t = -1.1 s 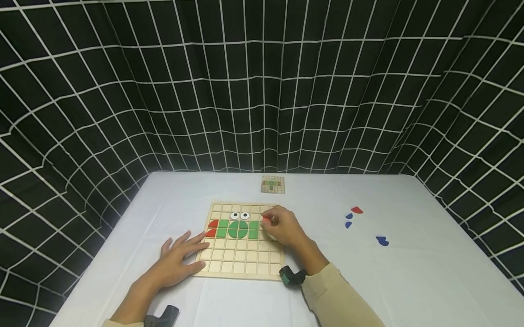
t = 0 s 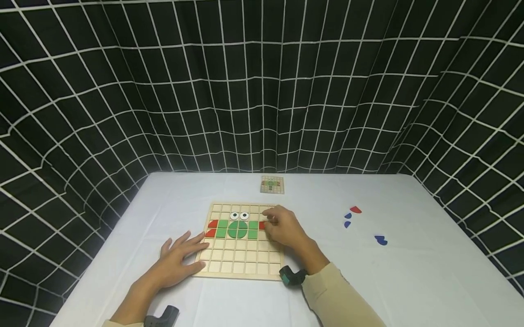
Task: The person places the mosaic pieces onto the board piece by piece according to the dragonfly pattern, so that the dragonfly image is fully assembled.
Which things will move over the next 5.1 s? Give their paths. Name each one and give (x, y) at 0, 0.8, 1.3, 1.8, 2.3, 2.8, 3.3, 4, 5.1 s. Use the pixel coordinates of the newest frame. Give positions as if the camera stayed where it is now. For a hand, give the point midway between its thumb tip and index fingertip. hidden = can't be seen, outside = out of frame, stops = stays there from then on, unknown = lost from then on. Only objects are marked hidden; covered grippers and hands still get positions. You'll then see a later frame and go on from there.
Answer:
red quarter-circle piece: (355, 210) (355, 210) (355, 210) (355, 210) (356, 210) (358, 211) (359, 212) (360, 212) (329, 197)
right hand: (270, 218) (319, 192) (362, 190) (365, 205) (359, 211) (363, 211) (361, 213) (361, 214) (330, 196)

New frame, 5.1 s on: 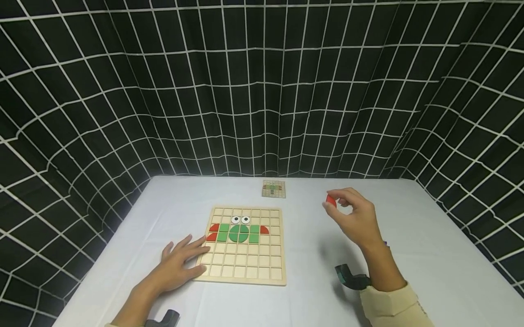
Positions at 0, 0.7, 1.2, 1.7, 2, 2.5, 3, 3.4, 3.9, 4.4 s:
red quarter-circle piece: (331, 201) (278, 209) (267, 223) (266, 233) (266, 237) stops
right hand: (332, 200) (278, 208) (267, 222) (266, 234) (265, 237) (265, 236) (287, 214) (325, 205) (355, 210) (356, 226)

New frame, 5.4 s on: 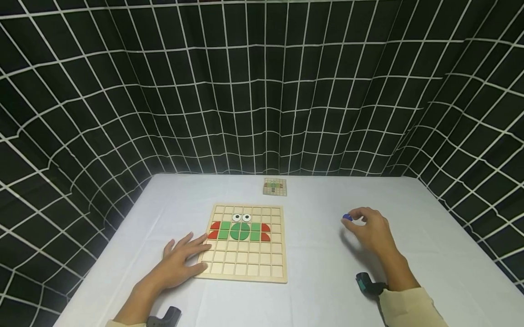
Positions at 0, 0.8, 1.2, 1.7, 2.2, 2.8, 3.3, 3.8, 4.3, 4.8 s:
blue semicircle piece: (346, 217) (300, 211) (264, 218) (241, 222) (234, 236) (235, 243) stops
right hand: (352, 219) (306, 214) (270, 220) (246, 226) (237, 236) (238, 245) (238, 246) (240, 240) (260, 218) (312, 200)

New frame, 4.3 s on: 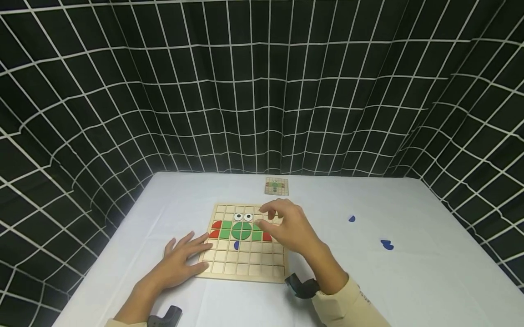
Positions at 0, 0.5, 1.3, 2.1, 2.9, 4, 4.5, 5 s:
blue semicircle piece: (352, 219) (352, 219) (352, 219) (353, 218) (350, 205) (307, 206) (269, 218) (251, 227)
right hand: (263, 219) (315, 200) (356, 198) (356, 219) (352, 205) (308, 207) (270, 220) (252, 229)

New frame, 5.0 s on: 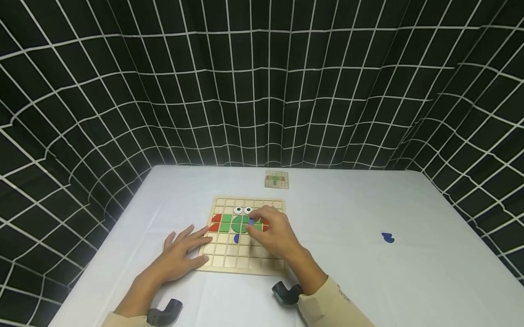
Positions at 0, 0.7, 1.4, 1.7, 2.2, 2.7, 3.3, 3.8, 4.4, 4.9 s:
blue semicircle piece: (251, 222) (245, 237) stops
right hand: (252, 223) (246, 238) (245, 239) (250, 229) (279, 210) (338, 199) (397, 205) (395, 228) (393, 236) (391, 235)

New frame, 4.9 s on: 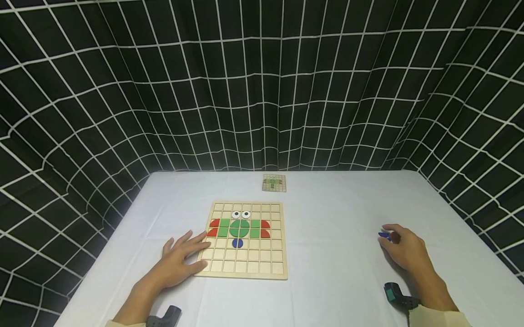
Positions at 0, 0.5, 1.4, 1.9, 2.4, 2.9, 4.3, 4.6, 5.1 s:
blue semicircle piece: (387, 238) (382, 239) (378, 239) (371, 222) (343, 212) (302, 213) (232, 237) (231, 243) (231, 251)
right hand: (388, 235) (388, 237) (384, 241) (377, 224) (350, 215) (309, 217) (236, 239) (234, 246) (235, 254)

